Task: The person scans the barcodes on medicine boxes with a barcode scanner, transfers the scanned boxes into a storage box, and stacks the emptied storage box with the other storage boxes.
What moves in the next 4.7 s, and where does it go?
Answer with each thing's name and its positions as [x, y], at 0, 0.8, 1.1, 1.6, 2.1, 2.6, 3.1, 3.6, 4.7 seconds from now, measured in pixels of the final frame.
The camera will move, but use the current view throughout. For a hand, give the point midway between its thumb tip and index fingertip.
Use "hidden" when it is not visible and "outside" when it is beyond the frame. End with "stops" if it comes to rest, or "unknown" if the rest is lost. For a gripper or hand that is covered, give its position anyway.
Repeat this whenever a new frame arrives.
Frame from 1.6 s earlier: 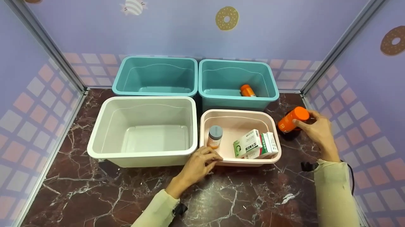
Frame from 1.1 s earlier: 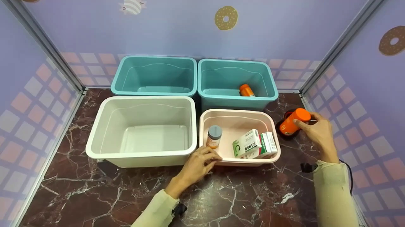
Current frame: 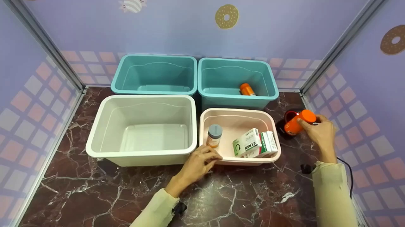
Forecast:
orange bottle with orange cap: [299, 123] [300, 122] [298, 121] [295, 120] [294, 118] [293, 116] [292, 111] [291, 105] [283, 92]
right hand: [303, 115] [304, 115] [301, 113] [299, 112] [297, 111] [298, 109] [296, 105] [294, 98] [285, 87]

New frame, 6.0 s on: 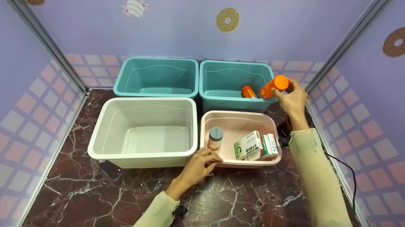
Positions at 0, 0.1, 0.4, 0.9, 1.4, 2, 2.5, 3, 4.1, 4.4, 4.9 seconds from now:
orange bottle with orange cap: [274, 87] [273, 87] [269, 88] [266, 89] [264, 91] [258, 95] [258, 95] hidden hidden hidden hidden
right hand: [275, 82] [274, 82] [271, 83] [266, 86] [264, 88] [263, 87] [264, 88] [262, 89] [251, 100] [245, 104] [236, 112]

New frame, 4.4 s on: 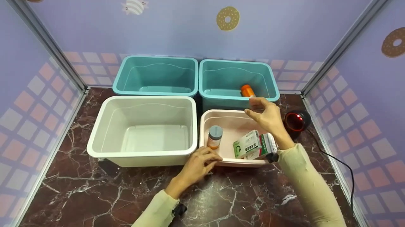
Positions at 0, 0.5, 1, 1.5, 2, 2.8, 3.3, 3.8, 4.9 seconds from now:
right hand: [245, 103] [236, 111] [231, 116] [224, 121] [219, 126] [215, 129] [213, 131] [214, 132] [221, 130]

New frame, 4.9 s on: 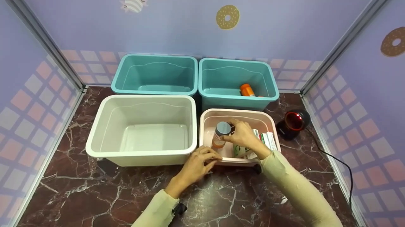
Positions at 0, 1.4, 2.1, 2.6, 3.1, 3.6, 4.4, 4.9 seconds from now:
white and orange bottle with gray cap: [221, 135] [246, 120] [262, 114] [272, 111] [282, 110] [287, 111] [288, 114] [290, 116]
right hand: [220, 129] [247, 114] [262, 107] [274, 104] [284, 103] [291, 104] [291, 108] [292, 108]

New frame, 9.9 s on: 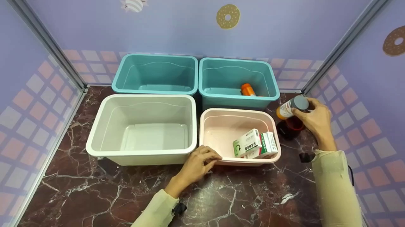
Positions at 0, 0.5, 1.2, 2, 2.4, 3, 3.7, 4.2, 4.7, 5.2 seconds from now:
white and orange bottle with gray cap: [292, 108] [290, 98] [285, 90] [277, 84] [273, 85] [270, 87] [266, 89] [265, 89] [262, 87] [257, 90]
right hand: [295, 101] [293, 93] [289, 85] [280, 80] [274, 81] [270, 84] [267, 86] [266, 86] [265, 87] [262, 87]

